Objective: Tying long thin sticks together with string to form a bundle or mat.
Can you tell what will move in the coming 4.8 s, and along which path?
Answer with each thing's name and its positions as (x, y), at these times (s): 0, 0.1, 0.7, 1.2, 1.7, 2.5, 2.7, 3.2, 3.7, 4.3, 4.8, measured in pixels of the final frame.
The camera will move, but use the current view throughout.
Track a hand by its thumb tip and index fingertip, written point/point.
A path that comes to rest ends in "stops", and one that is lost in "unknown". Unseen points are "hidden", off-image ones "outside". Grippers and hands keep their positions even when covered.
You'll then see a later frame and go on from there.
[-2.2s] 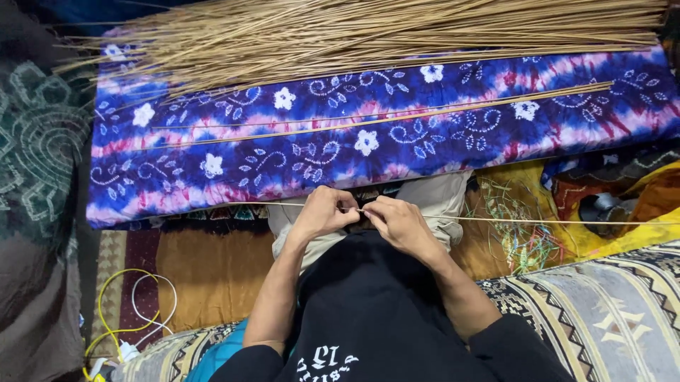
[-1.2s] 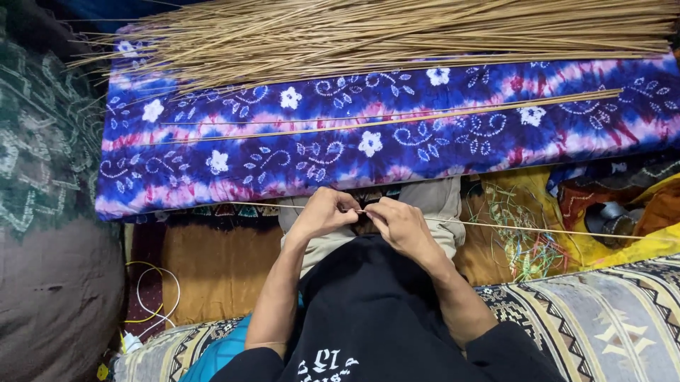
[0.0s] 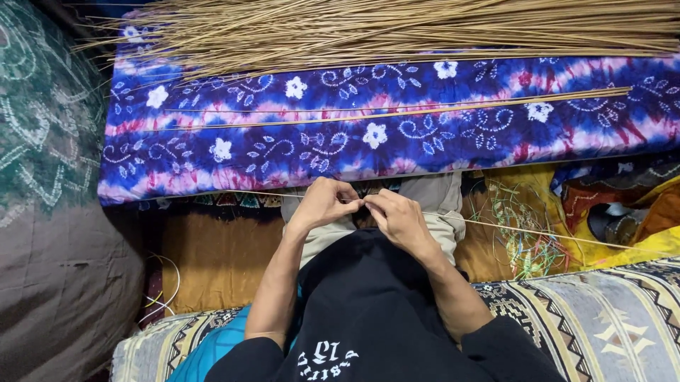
long thin tan stick: (423, 211) (422, 213) (425, 214) (421, 217) (420, 218) (409, 226) stops
right hand: (369, 204)/(366, 202) (369, 204)/(365, 201) (372, 208)/(367, 204) (369, 210)/(365, 209) (361, 208)/(358, 206) (363, 214)/(359, 214) (365, 215)/(360, 214) (365, 215)/(361, 211) (367, 215)/(361, 210) (374, 217)/(368, 213) (376, 217)/(371, 214)

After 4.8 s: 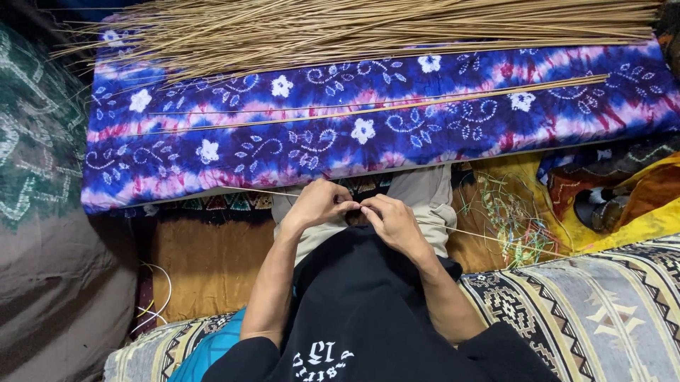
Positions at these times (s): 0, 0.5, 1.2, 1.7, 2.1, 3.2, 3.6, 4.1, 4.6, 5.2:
long thin tan stick: (396, 214) (399, 209) (405, 210) (405, 213) (410, 211) (406, 217) (407, 215) (412, 213) (416, 210) (427, 208)
left hand: (351, 205)/(349, 208) (334, 196)/(333, 198) (350, 203)/(349, 203) (348, 208)/(351, 206) (348, 207)/(350, 206) (344, 208)/(343, 207) (343, 209)/(342, 208) (341, 206)/(343, 205) (343, 207)/(347, 206) (348, 208)/(359, 207)
right hand: (366, 209)/(360, 207) (379, 206)/(375, 203) (378, 208)/(373, 204) (374, 211)/(370, 205) (377, 209)/(374, 206) (370, 209)/(370, 210) (369, 208)/(371, 210) (372, 206)/(373, 210) (376, 206)/(376, 209) (390, 206)/(388, 207)

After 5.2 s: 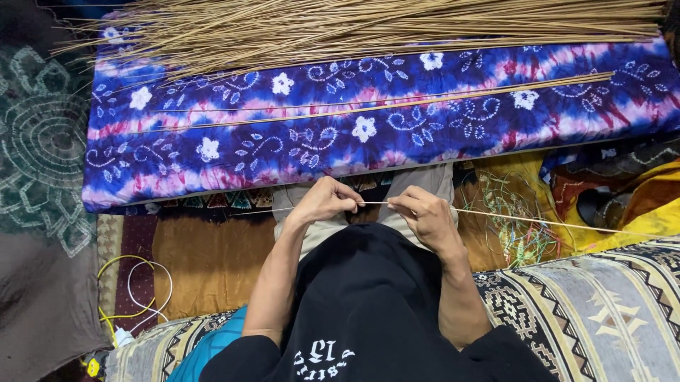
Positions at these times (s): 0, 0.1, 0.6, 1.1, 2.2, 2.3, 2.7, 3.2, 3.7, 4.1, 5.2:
long thin tan stick: (429, 207) (431, 206) (435, 210) (440, 210) (440, 211) (440, 211) (440, 211) (445, 212) (445, 212) (445, 213) (441, 219)
left hand: (349, 206)/(361, 205) (352, 206)/(365, 203) (362, 207)/(367, 206) (359, 211)/(369, 211) (357, 212)/(370, 210) (358, 211)/(371, 208) (363, 212)/(371, 210) (359, 210)/(371, 209) (360, 212)/(374, 210) stops

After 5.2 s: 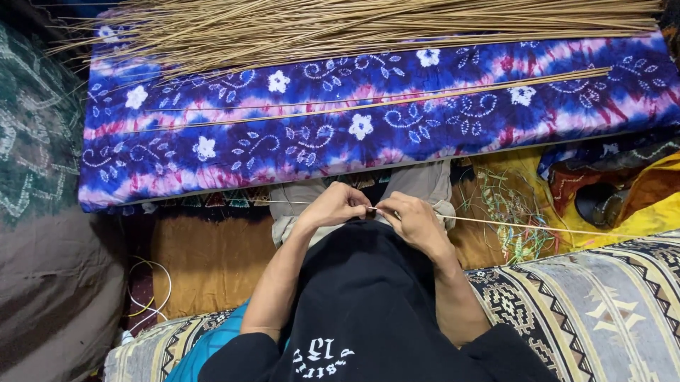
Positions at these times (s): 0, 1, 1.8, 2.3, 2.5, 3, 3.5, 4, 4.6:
left hand: (362, 211)/(368, 213) (366, 210)/(382, 207) (373, 210)/(376, 211) (371, 208)/(374, 211) (365, 210)/(371, 213) (360, 209)/(376, 203) stops
right hand: (380, 213)/(380, 211) (396, 210)/(393, 209) (388, 213)/(385, 210) stops

